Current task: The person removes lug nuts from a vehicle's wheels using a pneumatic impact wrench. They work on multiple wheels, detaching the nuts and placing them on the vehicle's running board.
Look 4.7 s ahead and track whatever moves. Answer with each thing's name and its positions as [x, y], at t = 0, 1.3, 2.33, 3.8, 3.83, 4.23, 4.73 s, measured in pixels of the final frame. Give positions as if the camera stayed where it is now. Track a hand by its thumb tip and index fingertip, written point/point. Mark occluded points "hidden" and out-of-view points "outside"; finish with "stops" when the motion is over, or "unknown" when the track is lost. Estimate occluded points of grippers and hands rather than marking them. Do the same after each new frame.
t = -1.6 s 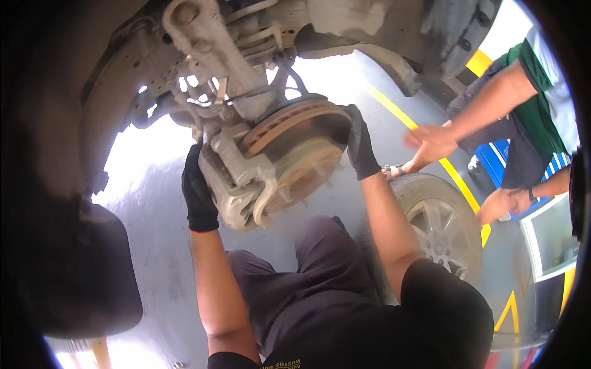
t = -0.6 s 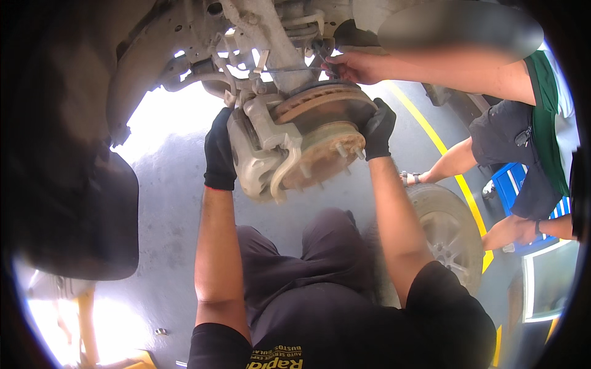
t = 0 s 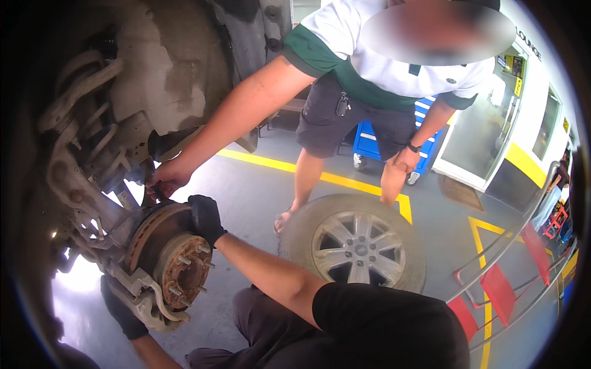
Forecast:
brake rotor and caliper assembly: [172, 258] [179, 245] [152, 248] [169, 256] [167, 255] [172, 253] [168, 259]
left hand: [109, 285]/[107, 274] [113, 275]/[112, 261] [120, 286]/[95, 275] [123, 255]/[115, 246] [123, 255]/[115, 246] [122, 255]/[117, 243] [115, 259]/[110, 250]
right hand: [184, 206]/[188, 208] [200, 188]/[203, 196] [144, 164]/[147, 170] [351, 308]/[351, 296] [350, 307]/[350, 295] [351, 298]/[348, 292] [338, 298]/[335, 298]

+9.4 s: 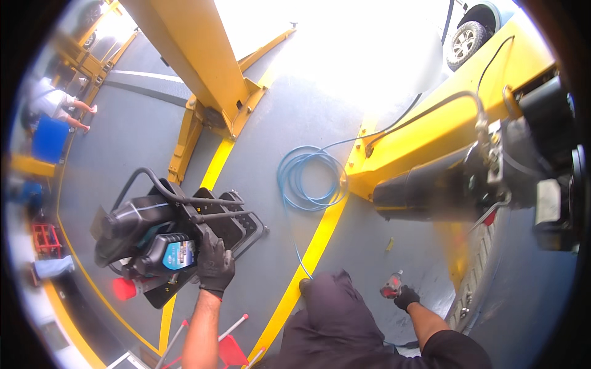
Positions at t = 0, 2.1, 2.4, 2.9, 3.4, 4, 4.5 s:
pneumatic impact wrench: [392, 286] [402, 47] [402, 29] [402, 17] [426, 17] [440, 42] [445, 54]
left hand: [229, 251]/[220, 237] [297, 3]/[295, 8] outside outside [440, 26]/[439, 26] [451, 50]/[450, 52] [456, 61]/[455, 64]
right hand: [396, 299]/[403, 291] [392, 44]/[402, 51] [398, 28]/[405, 33] [402, 16]/[406, 20] [426, 18]/[431, 22] [440, 43]/[444, 46] [444, 57]/[448, 58]

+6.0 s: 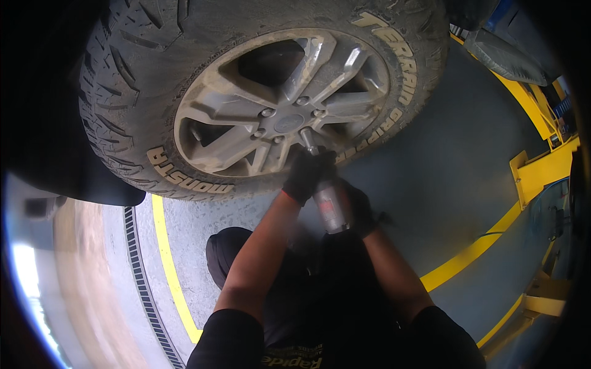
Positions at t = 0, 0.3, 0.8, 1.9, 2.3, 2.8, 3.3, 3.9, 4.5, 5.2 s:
pneumatic impact wrench: [331, 203] [353, 226] [371, 227] [345, 193] [361, 216] [373, 223] [375, 244] [349, 180] [339, 179] [335, 176]
left hand: [329, 161]/[335, 157] [321, 156]/[327, 156] [318, 164]/[317, 161] [344, 156]/[345, 145] [331, 134]/[335, 133] [298, 141]/[315, 154] [292, 156]/[293, 150] [315, 125]/[324, 116] [313, 127]/[324, 116] [327, 134]/[322, 122]
right hand: [328, 202]/[331, 182] [357, 230]/[355, 213] [373, 230]/[369, 213] [337, 192]/[334, 183] [379, 203]/[366, 197] [400, 213]/[367, 213] [387, 223]/[375, 221] [348, 184]/[346, 168] [333, 189]/[334, 175] [327, 195]/[331, 174]

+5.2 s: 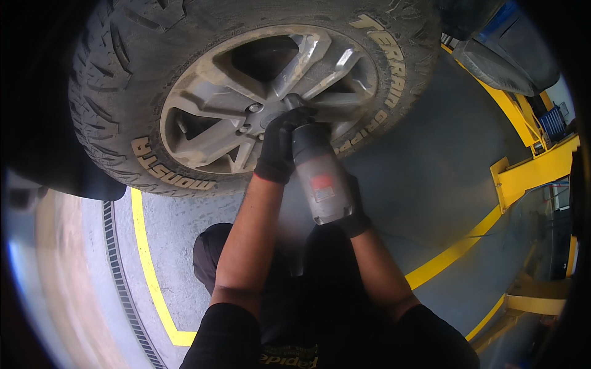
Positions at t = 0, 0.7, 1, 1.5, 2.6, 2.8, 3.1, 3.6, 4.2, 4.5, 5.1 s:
pneumatic impact wrench: [320, 175] [347, 227] [359, 234] [376, 222] [285, 188] [285, 187] [285, 185] [286, 191] [280, 191] stops
left hand: [315, 133]/[310, 121] [301, 143]/[307, 144] [293, 168]/[297, 176] [252, 142]/[265, 152] [262, 121]/[275, 119] [266, 125]/[273, 119] [272, 130]/[278, 120] [270, 130]/[269, 113] [263, 122]/[268, 113] [260, 116]/[271, 118] [307, 235]/[274, 213]
right hand: [312, 194]/[316, 173] [364, 213]/[346, 211] [379, 225]/[359, 225] [393, 230]/[367, 226] [288, 194]/[291, 168] [287, 198]/[291, 169] [283, 202]/[287, 172] [290, 206]/[298, 167] [286, 205]/[293, 176] [289, 203]/[293, 178] [281, 206]/[288, 173]

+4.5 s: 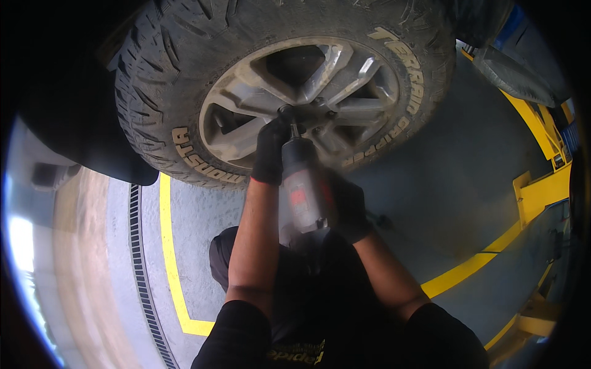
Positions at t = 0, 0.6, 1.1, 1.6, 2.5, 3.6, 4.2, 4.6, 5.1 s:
pneumatic impact wrench: [305, 187] [303, 183] [310, 179] [307, 178] [367, 203] [294, 195] stops
left hand: [289, 114]/[300, 117] [326, 225]/[298, 202] [343, 211]/[303, 189] [280, 130]/[278, 118] [296, 172]/[294, 161] [282, 141]/[292, 141] [274, 148]/[291, 144] [275, 152]/[292, 145] [281, 151]/[292, 147]
right hand: [312, 195]/[317, 171] [305, 197]/[313, 167] [314, 189]/[316, 167] [306, 196]/[313, 167] [365, 241]/[355, 213] [296, 202]/[301, 180] [294, 204]/[299, 184] [294, 203]/[299, 181] [296, 199]/[301, 183]

